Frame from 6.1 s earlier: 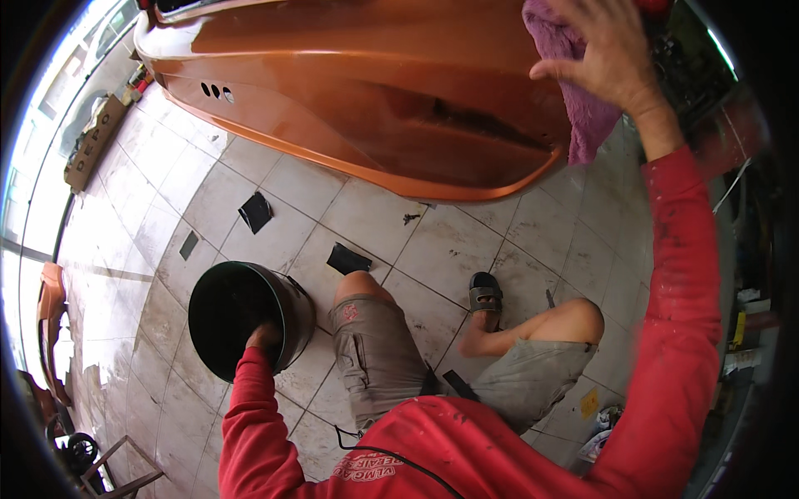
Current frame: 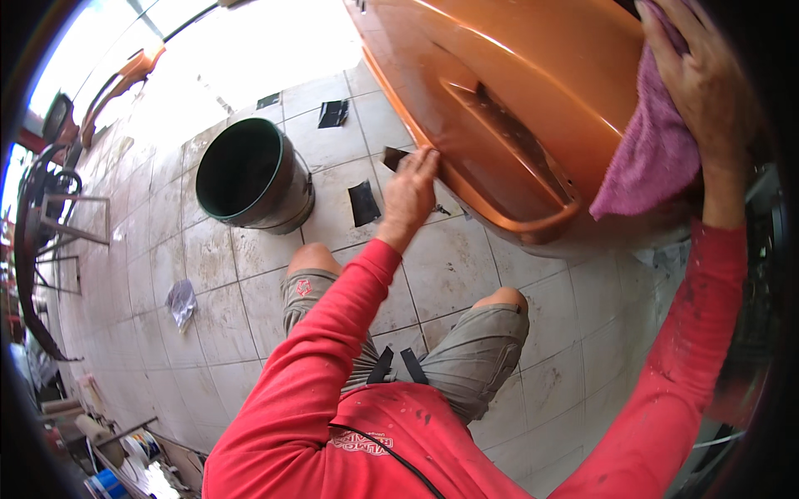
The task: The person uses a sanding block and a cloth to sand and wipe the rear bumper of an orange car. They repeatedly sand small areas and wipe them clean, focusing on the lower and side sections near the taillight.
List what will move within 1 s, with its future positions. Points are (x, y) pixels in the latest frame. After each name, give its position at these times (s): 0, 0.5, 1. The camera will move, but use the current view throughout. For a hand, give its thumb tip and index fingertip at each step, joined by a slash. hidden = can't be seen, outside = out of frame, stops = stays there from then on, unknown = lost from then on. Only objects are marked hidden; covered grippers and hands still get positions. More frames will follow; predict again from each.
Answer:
black sandpaper sheet with yellow backing: (397, 160) (409, 178) (416, 186)
left hand: (425, 180)/(431, 154) (449, 200)/(456, 177) (440, 191)/(442, 166)

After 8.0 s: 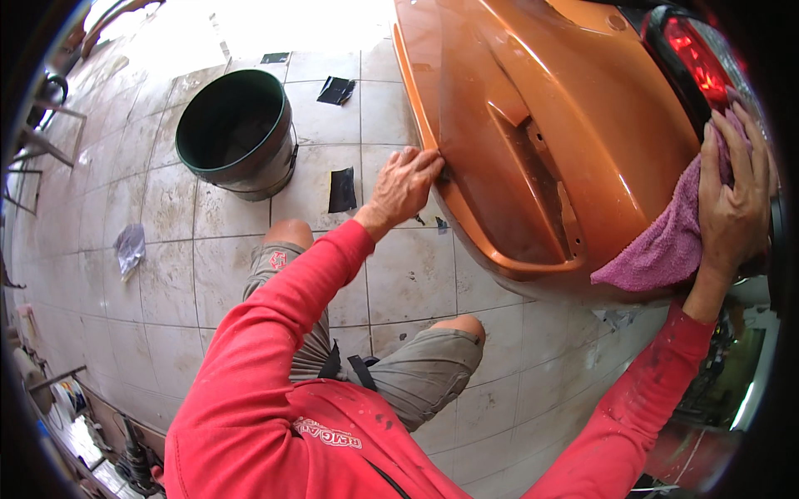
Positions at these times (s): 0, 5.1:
black sandpaper sheet with yellow backing: (442, 171) (464, 286)
left hand: (426, 171)/(436, 157) (449, 288)/(474, 252)

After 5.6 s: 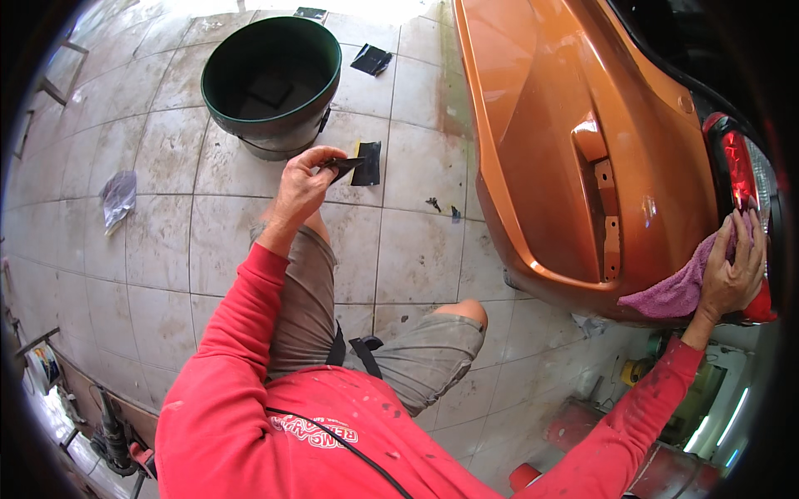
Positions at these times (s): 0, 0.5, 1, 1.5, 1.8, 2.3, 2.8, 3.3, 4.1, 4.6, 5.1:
black sandpaper sheet with yellow backing: (342, 166) (267, 70) (324, 65) (381, 67) (561, 41) (567, 118) (598, 213) (582, 125) (490, 112) (490, 38) (536, 122)
pink cloth: (677, 284) (676, 284) (675, 264) (668, 257) (654, 270) (654, 243) (690, 306) (689, 304) (689, 300) (682, 295) (658, 262)
left hand: (332, 168)/(341, 152) (260, 79)/(265, 67) (274, 111)/(276, 109) (362, 65)/(371, 55) (579, 82)/(585, 50) (608, 159)/(594, 101) (610, 264)/(626, 194) (607, 187)/(604, 110) (529, 136)/(512, 93) (526, 58)/(529, 36) (580, 148)/(556, 100)
right hand: (736, 220)/(740, 211) (728, 218)/(733, 208) (717, 191)/(720, 179) (674, 173)/(693, 162) (673, 231)/(684, 212) (686, 183)/(692, 187) (731, 278)/(751, 274) (731, 275)/(743, 269) (734, 273)/(746, 265) (725, 266)/(734, 252) (681, 204)/(683, 197)

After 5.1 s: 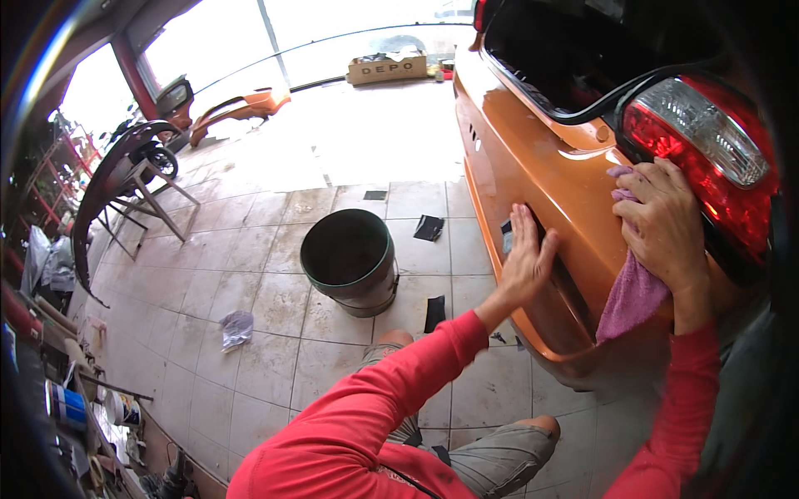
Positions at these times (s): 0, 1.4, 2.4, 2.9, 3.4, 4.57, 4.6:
black sandpaper sheet with yellow backing: (509, 233) (486, 231) (481, 178) (514, 207) (504, 192) (499, 223) (489, 211)
left hand: (549, 234)/(521, 206) (516, 224)/(492, 204) (523, 189)/(513, 160) (563, 250)/(535, 184) (547, 241)/(527, 178) (533, 214)/(507, 187) (529, 209)/(505, 182)

